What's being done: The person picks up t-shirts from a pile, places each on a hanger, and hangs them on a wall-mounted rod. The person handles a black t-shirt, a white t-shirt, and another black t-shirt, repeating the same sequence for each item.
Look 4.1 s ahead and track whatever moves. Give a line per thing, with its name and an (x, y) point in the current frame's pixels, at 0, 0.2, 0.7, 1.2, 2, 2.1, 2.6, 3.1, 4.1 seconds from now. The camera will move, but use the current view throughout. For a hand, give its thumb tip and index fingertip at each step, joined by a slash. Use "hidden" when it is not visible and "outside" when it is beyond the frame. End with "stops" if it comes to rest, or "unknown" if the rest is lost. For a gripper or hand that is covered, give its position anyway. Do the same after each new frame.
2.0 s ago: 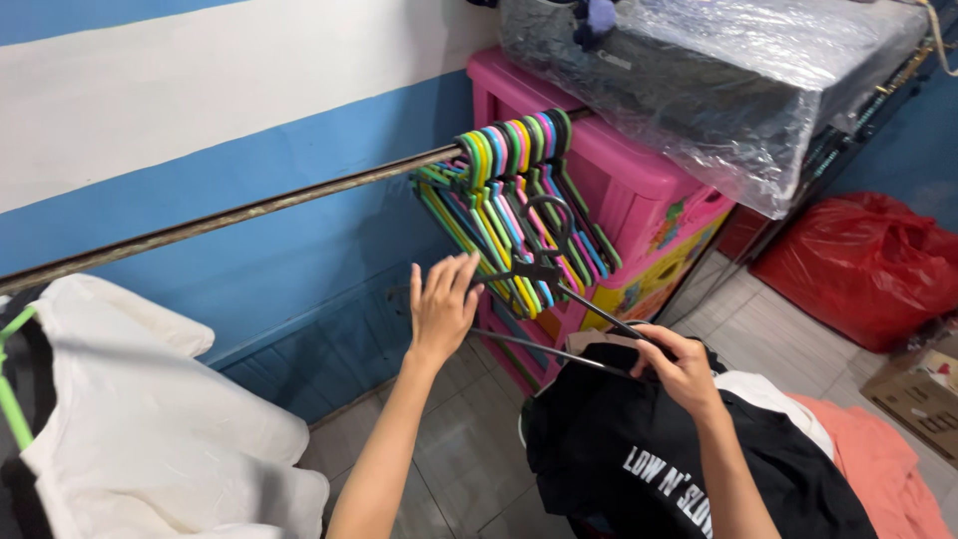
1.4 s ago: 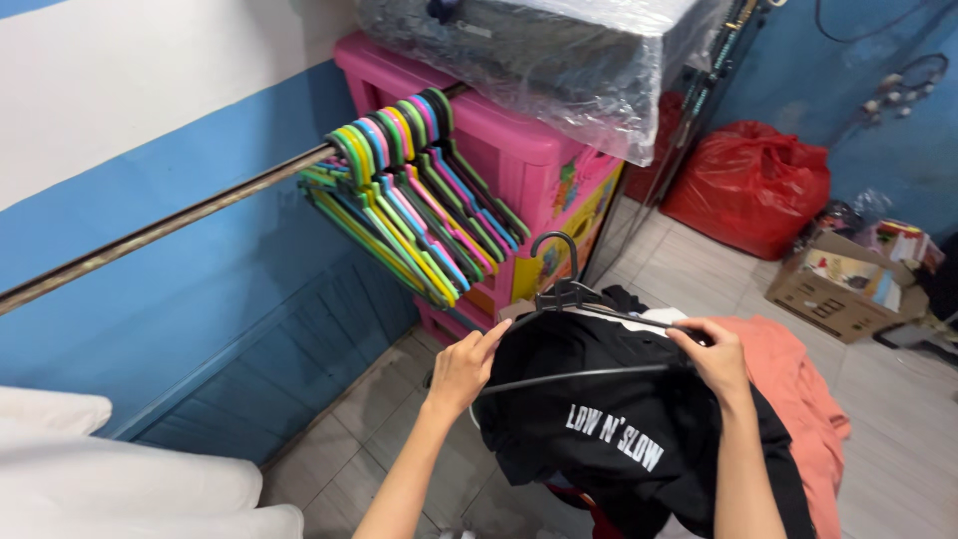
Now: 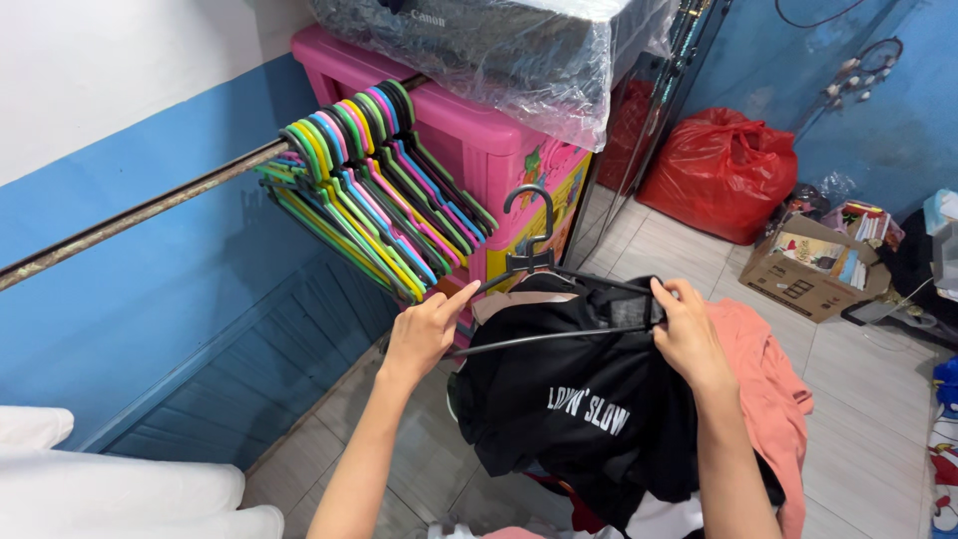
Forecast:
black plastic hanger: (536, 277) (539, 270) (549, 288) (559, 283) (524, 277) (521, 277) (525, 286) (543, 287) (568, 281)
left hand: (454, 314)/(475, 279) (455, 311)/(477, 277) (467, 316)/(490, 286) (484, 316)/(506, 287) (464, 316)/(472, 291) (460, 318)/(468, 292) (453, 326)/(467, 295) (472, 319)/(494, 289) (501, 307)/(517, 282)
right hand: (661, 326)/(651, 282) (667, 299)/(658, 251) (644, 306)/(631, 265) (649, 326)/(641, 287) (714, 408)/(704, 401) (730, 408)/(719, 398) (747, 306)/(753, 295) (644, 319)/(648, 310) (610, 340)/(611, 300)

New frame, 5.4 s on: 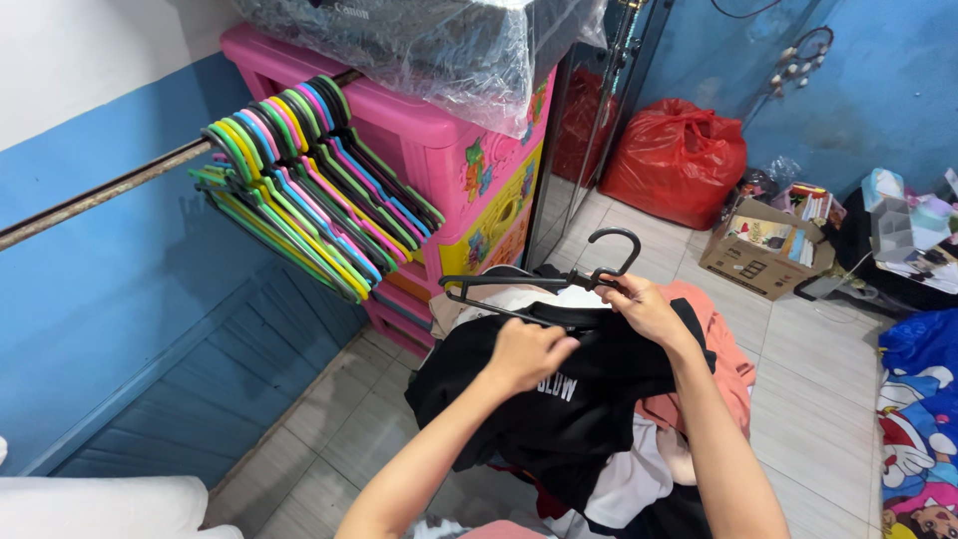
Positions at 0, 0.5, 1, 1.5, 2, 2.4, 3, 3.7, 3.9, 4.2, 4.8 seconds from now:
black plastic hanger: (576, 286) (560, 286) (557, 297) (558, 301) (577, 288) (597, 293) (601, 295) (587, 295) (572, 288) (562, 287) (527, 276)
black t-shirt with white lettering: (561, 389) (553, 388) (545, 384) (537, 384) (542, 377) (544, 380) stops
left hand: (572, 344)/(556, 346) (451, 344)/(454, 318) (402, 328)/(421, 313) (417, 312)/(429, 298) (495, 350)/(505, 330) (432, 331)/(449, 325) (406, 360)/(404, 346) (474, 310)/(469, 299) (488, 301)/(490, 298) (497, 311)/(489, 307) (468, 299)/(459, 293)
right hand: (603, 291)/(596, 278) (590, 290)/(580, 278) (585, 301)/(573, 288) (584, 305)/(573, 290) (595, 287)/(595, 294) (619, 297)/(617, 303) (623, 299)/(623, 308) (612, 295)/(604, 295) (598, 291)/(589, 283) (587, 287)/(576, 277) (631, 292)/(625, 277)

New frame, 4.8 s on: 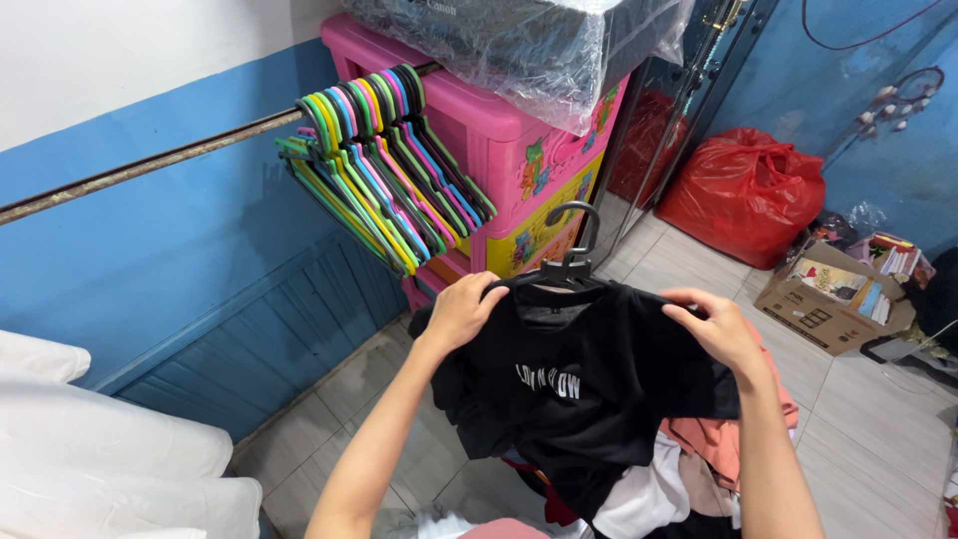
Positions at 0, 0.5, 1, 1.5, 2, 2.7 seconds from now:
black plastic hanger: (564, 277) (548, 272) (570, 239) (504, 223) (322, 231) (276, 249)
black t-shirt with white lettering: (566, 386) (559, 381) (549, 368) (519, 364) (363, 387) (282, 361)
left hand: (503, 289)/(496, 283) (490, 280)/(481, 276) (423, 284)/(380, 255) (469, 336)/(466, 316) (273, 371)/(265, 349) (89, 442)/(73, 435)
right hand: (668, 309)/(664, 294) (685, 301)/(683, 283) (665, 294)/(663, 284) (587, 289)/(581, 283) (424, 282)/(421, 278) (392, 259)/(397, 254)

